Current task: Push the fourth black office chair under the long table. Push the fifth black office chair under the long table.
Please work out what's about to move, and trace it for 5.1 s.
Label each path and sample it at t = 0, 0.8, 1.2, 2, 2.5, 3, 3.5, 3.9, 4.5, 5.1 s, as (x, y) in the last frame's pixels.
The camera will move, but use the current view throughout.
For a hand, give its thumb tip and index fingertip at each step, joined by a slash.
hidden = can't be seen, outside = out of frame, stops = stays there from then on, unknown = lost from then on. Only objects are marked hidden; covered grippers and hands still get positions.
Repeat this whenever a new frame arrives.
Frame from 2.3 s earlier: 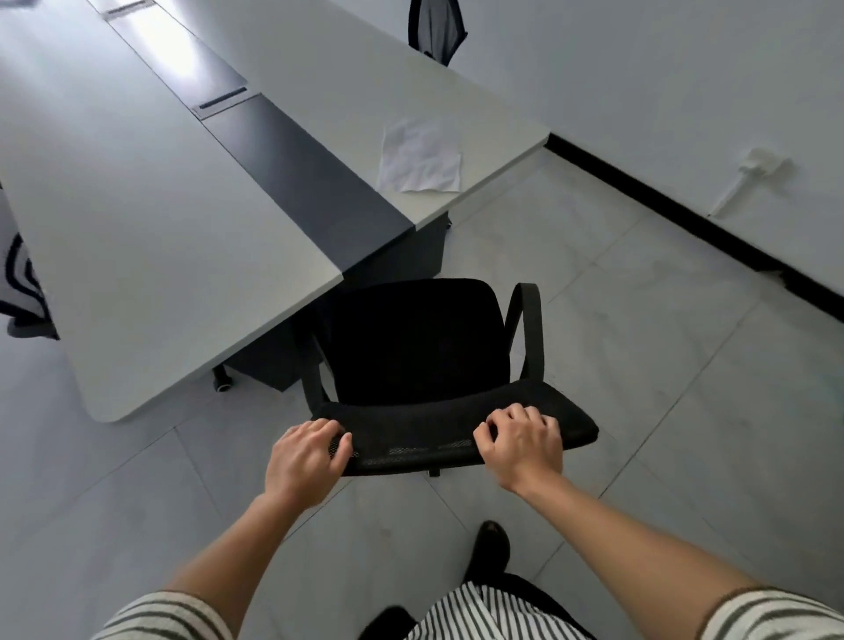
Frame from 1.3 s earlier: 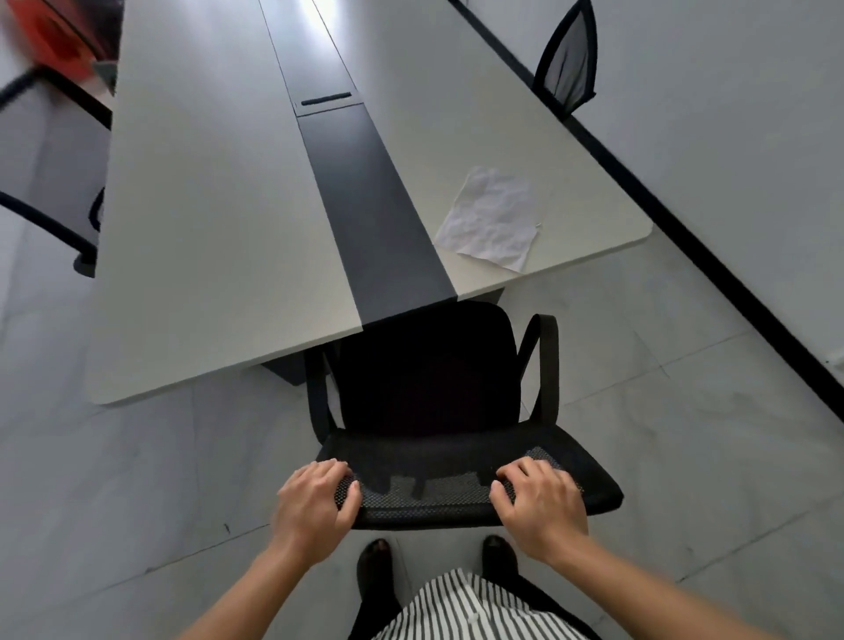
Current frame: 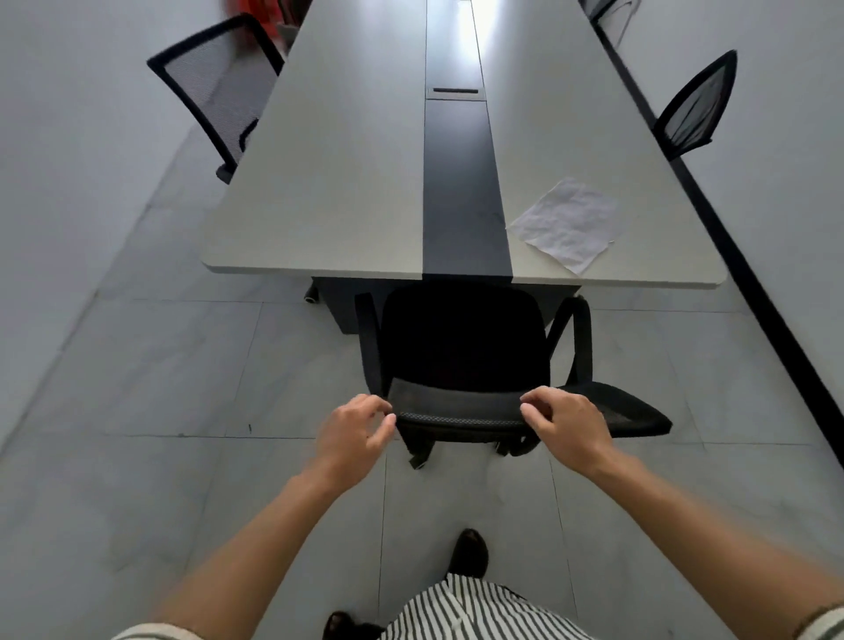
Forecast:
black mesh office chair: (468, 376) outside outside outside outside outside outside outside outside hidden
black mesh office chair: (222, 99) (222, 99) (222, 99) (222, 99) (222, 99) (225, 72) (209, 66) (214, 83) (237, 102) outside
left hand: (392, 413)/(393, 414) outside outside outside outside outside (180, 7)/(195, 13) (192, 36)/(201, 50) (217, 41)/(224, 55) outside
right hand: (524, 404)/(521, 404) (191, 426)/(180, 431) (33, 260)/(27, 262) (48, 125)/(46, 122) (118, 23)/(122, 23) (168, 29)/(197, 35) (163, 46)/(183, 56) (177, 66)/(170, 86) (202, 75)/(201, 94) outside

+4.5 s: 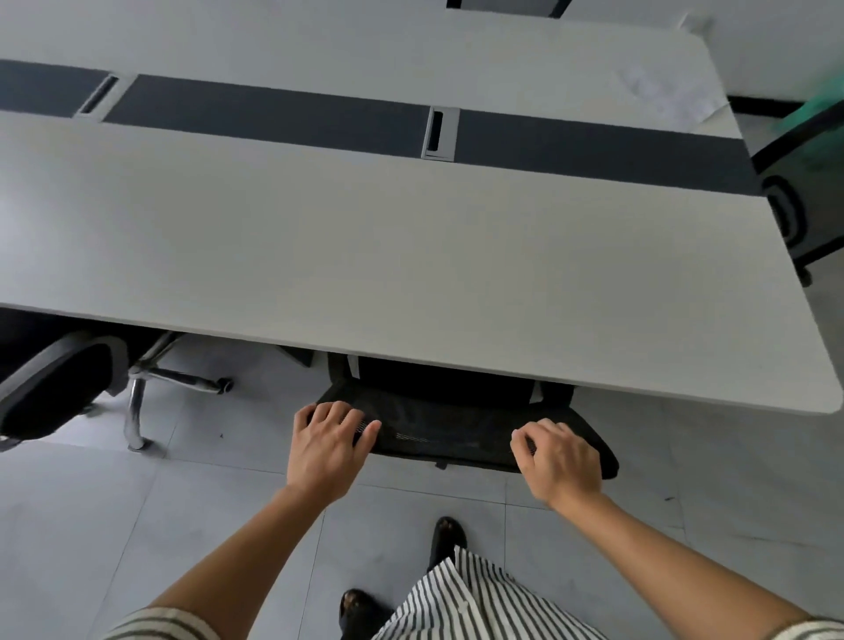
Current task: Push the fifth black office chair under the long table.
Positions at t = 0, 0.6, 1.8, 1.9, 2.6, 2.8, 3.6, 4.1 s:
black mesh office chair: (455, 416) outside stops
black mesh office chair with grey armrests: (55, 376) (55, 376) (55, 376) (55, 376) outside outside outside outside
left hand: (373, 423)/(361, 430) outside outside outside outside outside outside outside
right hand: (519, 431)/(527, 449) (203, 504)/(200, 506) outside outside outside outside outside outside

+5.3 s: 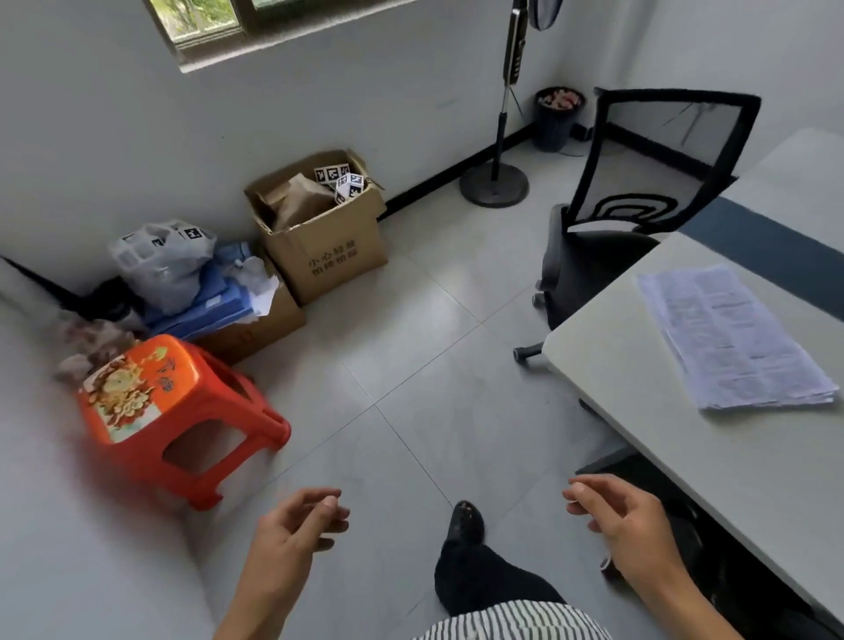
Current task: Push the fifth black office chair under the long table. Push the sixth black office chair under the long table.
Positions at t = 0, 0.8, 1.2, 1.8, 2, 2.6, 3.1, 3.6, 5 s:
black mesh office chair: (626, 218) (626, 218) (626, 218) (626, 218) (626, 218) (632, 206) (622, 206) (596, 199) (608, 375)
left hand: (330, 503)/(343, 499) (305, 177)/(312, 175) (382, 107)/(387, 108) (486, 34)/(489, 37) (515, 24)/(519, 25) (635, 12)/(638, 12) (671, 24)/(672, 25) (628, 57)/(624, 86) (658, 66)/(658, 75)
right hand: (573, 491)/(568, 488) (452, 188)/(450, 186) (491, 152)/(488, 148) (571, 62)/(570, 60) (599, 54)/(599, 51) (658, 84)/(678, 99) (643, 86)/(658, 94) (592, 84)/(578, 102) (646, 76)/(647, 79)

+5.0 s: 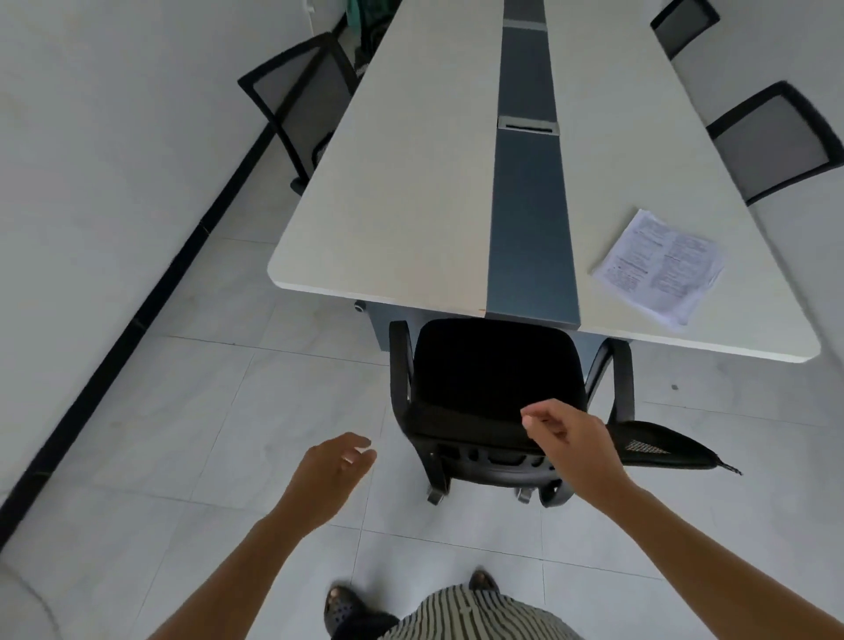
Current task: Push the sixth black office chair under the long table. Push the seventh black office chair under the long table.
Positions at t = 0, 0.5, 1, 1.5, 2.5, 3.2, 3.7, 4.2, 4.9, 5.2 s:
black mesh office chair: (303, 108) (303, 108) (303, 108) (303, 108) (303, 108) (340, 160) (339, 176) (349, 208) (366, 232) (383, 253)
left hand: (370, 449)/(371, 445) outside outside outside outside outside (278, 32)/(291, 40) (278, 59)/(292, 74) (289, 49)/(309, 65) (252, 9)/(256, 13)
right hand: (527, 417)/(521, 417) (302, 426)/(292, 426) (172, 261)/(158, 260) (133, 159)/(125, 157) (228, 28)/(224, 25) (264, 57)/(280, 62) (246, 67)/(244, 76) (272, 105)/(255, 102) (284, 98)/(282, 102) (263, 47)/(266, 46)

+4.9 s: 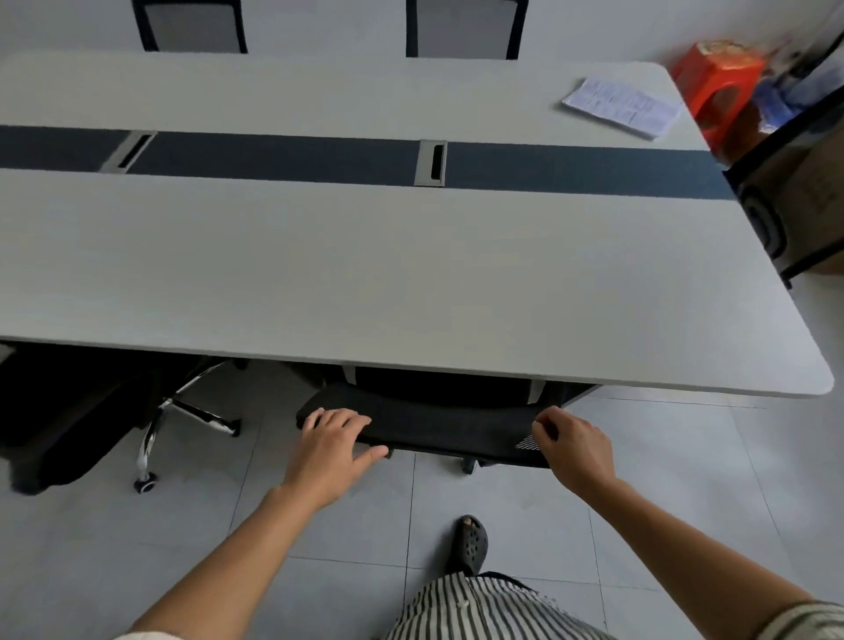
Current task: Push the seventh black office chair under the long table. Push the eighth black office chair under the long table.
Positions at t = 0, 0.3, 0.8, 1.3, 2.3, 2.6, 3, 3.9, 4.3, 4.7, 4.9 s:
black mesh office chair: (442, 420) (458, 408) stops
black mesh office chair with chrome base: (79, 409) (79, 409) (79, 409) (79, 409) (79, 409) (11, 399) (10, 411) outside outside outside outside
left hand: (384, 442)/(369, 419) (259, 569)/(261, 558) outside outside outside outside outside outside outside outside outside
right hand: (538, 423)/(539, 432) (423, 489)/(416, 486) (166, 589)/(153, 596) outside outside outside outside outside outside outside outside

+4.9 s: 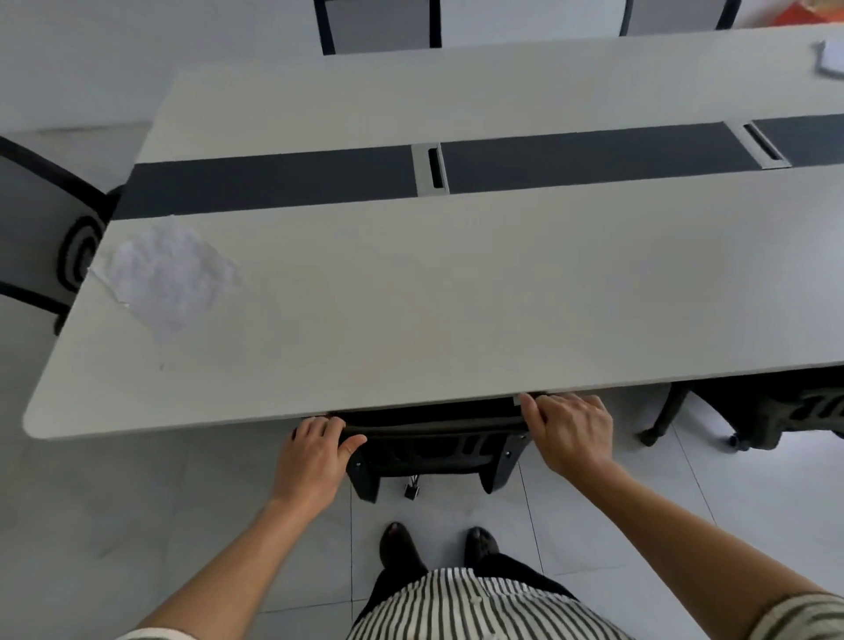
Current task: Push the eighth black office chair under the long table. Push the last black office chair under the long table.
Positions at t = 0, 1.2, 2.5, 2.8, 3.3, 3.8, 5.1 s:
black mesh office chair: (46, 235) (46, 235) (46, 235) (46, 235) (46, 235) (42, 221) (101, 252)
black mesh office chair with chrome base: (435, 442) (389, 445) stops
left hand: (362, 429)/(339, 442) outside outside outside outside outside outside
right hand: (525, 395)/(545, 434) outside outside outside outside outside outside

